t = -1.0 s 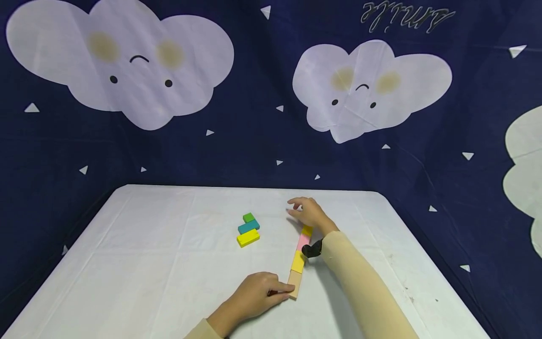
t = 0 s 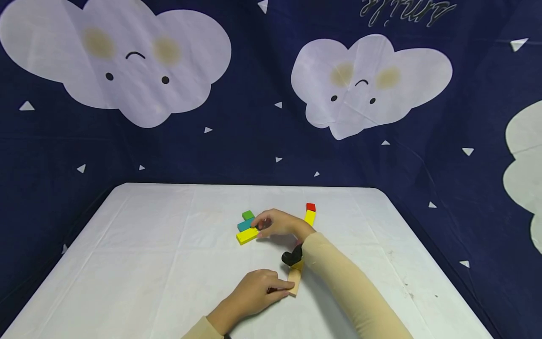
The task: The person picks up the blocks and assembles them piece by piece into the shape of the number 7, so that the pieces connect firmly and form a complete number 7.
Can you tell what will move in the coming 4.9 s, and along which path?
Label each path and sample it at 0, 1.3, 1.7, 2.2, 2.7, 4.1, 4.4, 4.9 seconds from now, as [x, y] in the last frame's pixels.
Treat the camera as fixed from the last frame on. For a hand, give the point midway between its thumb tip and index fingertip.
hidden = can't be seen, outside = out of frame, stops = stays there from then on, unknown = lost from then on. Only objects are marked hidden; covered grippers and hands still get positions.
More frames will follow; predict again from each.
yellow rectangular block: [247, 236] [257, 233] [269, 223] [291, 210] [296, 206] hidden [298, 207] [298, 207]
right hand: [255, 233] [262, 234] [275, 224] [296, 210] [302, 206] [269, 208] [253, 219] [251, 223]

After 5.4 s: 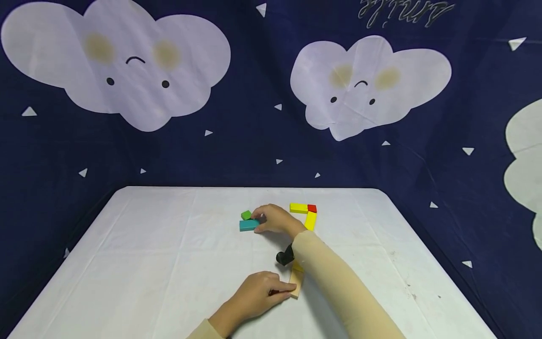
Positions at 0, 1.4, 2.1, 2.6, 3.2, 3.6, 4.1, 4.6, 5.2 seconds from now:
teal rectangular block: [249, 225] [277, 208] [279, 208] [280, 206] [282, 207] [282, 207] [282, 207] [282, 207] hidden
small green block: [246, 215] [246, 215] [246, 215] [246, 215] [246, 215] [246, 215] [245, 213] [248, 216] [260, 210]
right hand: [254, 226] [281, 210] [285, 210] [287, 210] [277, 206] [253, 210] [248, 216] [249, 219] [261, 212]

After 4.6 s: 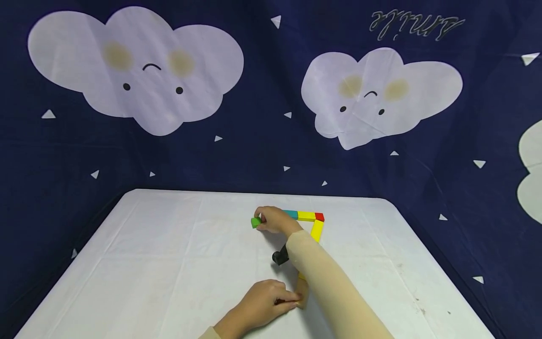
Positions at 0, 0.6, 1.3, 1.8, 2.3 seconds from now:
small green block: [256, 222] [267, 216] [276, 213] stops
right hand: [256, 224] [268, 218] [278, 217] stops

